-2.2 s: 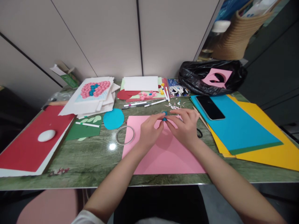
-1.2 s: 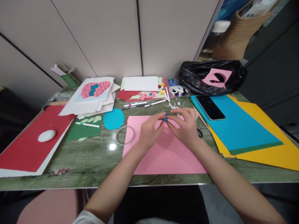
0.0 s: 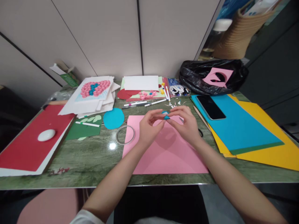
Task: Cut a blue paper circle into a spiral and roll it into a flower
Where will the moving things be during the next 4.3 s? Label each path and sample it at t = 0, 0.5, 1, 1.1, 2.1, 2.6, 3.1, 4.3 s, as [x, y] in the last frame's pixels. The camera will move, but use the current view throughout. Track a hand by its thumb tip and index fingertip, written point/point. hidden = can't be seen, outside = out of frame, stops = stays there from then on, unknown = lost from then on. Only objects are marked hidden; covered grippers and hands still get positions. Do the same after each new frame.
left hand: [165, 121]/[162, 112] [162, 123]/[165, 111] [165, 122]/[163, 111] [163, 122]/[164, 111] [165, 123]/[167, 115] [166, 122]/[164, 114] [169, 124]/[165, 113] [170, 125]/[165, 113]

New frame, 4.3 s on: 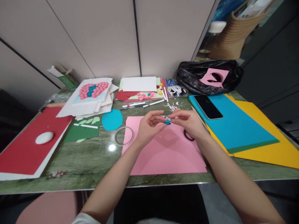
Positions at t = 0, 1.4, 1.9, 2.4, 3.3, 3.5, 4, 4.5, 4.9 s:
left hand: [168, 125]/[163, 113] [167, 127]/[164, 115] [167, 128]/[170, 121] [166, 127]/[168, 117] [167, 126]/[165, 114] [167, 127]/[166, 114] [168, 129]/[168, 116] [162, 126]/[162, 115] [163, 126]/[163, 116]
right hand: [170, 121]/[168, 118] [169, 121]/[167, 122] [169, 120]/[169, 122] [170, 121]/[170, 123] [169, 118]/[171, 123] [170, 117]/[172, 122] [170, 116]/[173, 120] [181, 107]/[181, 110] [185, 105]/[183, 104]

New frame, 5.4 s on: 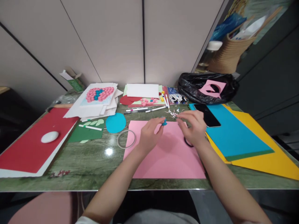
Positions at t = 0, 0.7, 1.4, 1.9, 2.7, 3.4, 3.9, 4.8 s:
small blue rolled paper flower: [164, 123] [169, 124] [168, 125] [168, 125] [167, 124] [168, 126] [167, 129] [165, 123]
left hand: [161, 126]/[166, 119] [166, 130]/[168, 119] [167, 124]/[161, 115] [166, 125]/[161, 117] [166, 124]/[162, 117] [167, 128]/[167, 122] [167, 127]/[167, 122] [166, 126]/[166, 122]
right hand: [180, 119]/[178, 116] [171, 128]/[172, 126] [171, 128]/[172, 126] [171, 126]/[171, 125] [169, 125]/[171, 123] [169, 125]/[170, 128] [167, 127]/[170, 131] [168, 125]/[167, 124]

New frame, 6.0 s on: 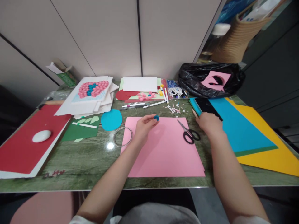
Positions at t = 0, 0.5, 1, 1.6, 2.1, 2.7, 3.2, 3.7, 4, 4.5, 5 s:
thin wooden stick: [196, 114] [168, 137] [169, 139] [169, 136] [169, 133] [172, 135] [173, 134] [171, 134] stops
left hand: [158, 119]/[156, 116] [157, 119]/[153, 115] [156, 118]/[153, 115] [155, 118]/[153, 114] [156, 120]/[154, 115] [156, 120]/[153, 115] [156, 120]/[154, 114] [154, 125]/[157, 111] [156, 128]/[160, 112] [156, 129]/[160, 110] [160, 130]/[158, 109]
right hand: [198, 118]/[202, 119] [163, 132]/[162, 129] [162, 132]/[161, 131] [162, 127]/[159, 128] [164, 123]/[157, 126] [164, 123]/[158, 127] [164, 122]/[159, 126] [163, 125]/[159, 124] [164, 125]/[159, 124] [165, 124]/[160, 124] [162, 126]/[159, 123]

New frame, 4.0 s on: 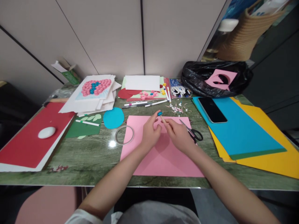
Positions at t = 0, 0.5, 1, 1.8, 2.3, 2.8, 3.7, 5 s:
thin wooden stick: [173, 133] [173, 131] [171, 132] [173, 131] [171, 132] [170, 130] [171, 131] [178, 125]
left hand: [157, 127]/[162, 110] [157, 128]/[161, 109] [162, 129]/[160, 108] [160, 128]/[156, 107] [164, 132]/[158, 108] [159, 119]/[156, 108] [157, 120]/[158, 111] [160, 120]/[157, 115]
right hand: [166, 124]/[161, 123] [166, 123]/[161, 123] [164, 125]/[161, 122] [165, 124]/[162, 119] [164, 125]/[162, 120] [165, 125]/[163, 121] [165, 126]/[163, 123] [169, 119]/[169, 117]

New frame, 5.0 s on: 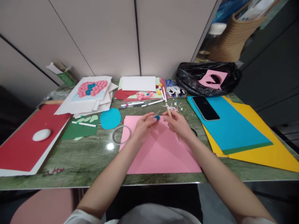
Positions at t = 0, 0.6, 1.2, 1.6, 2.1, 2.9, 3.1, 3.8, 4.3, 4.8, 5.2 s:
left hand: [156, 118]/[153, 114] [161, 121]/[157, 117] [160, 120]/[155, 115] [161, 121]/[156, 117] [161, 121]/[156, 115] [162, 120]/[157, 115] [162, 120]/[158, 116] [162, 121]/[159, 117] [163, 121]/[159, 118] [162, 120]/[159, 116] [161, 121]/[157, 116]
right hand: [164, 117]/[164, 115] [163, 118]/[160, 118] [162, 119]/[169, 126] [163, 120]/[169, 127] [162, 120]/[160, 118] [162, 117]/[161, 117] [162, 118]/[161, 117] [161, 120]/[158, 118] stops

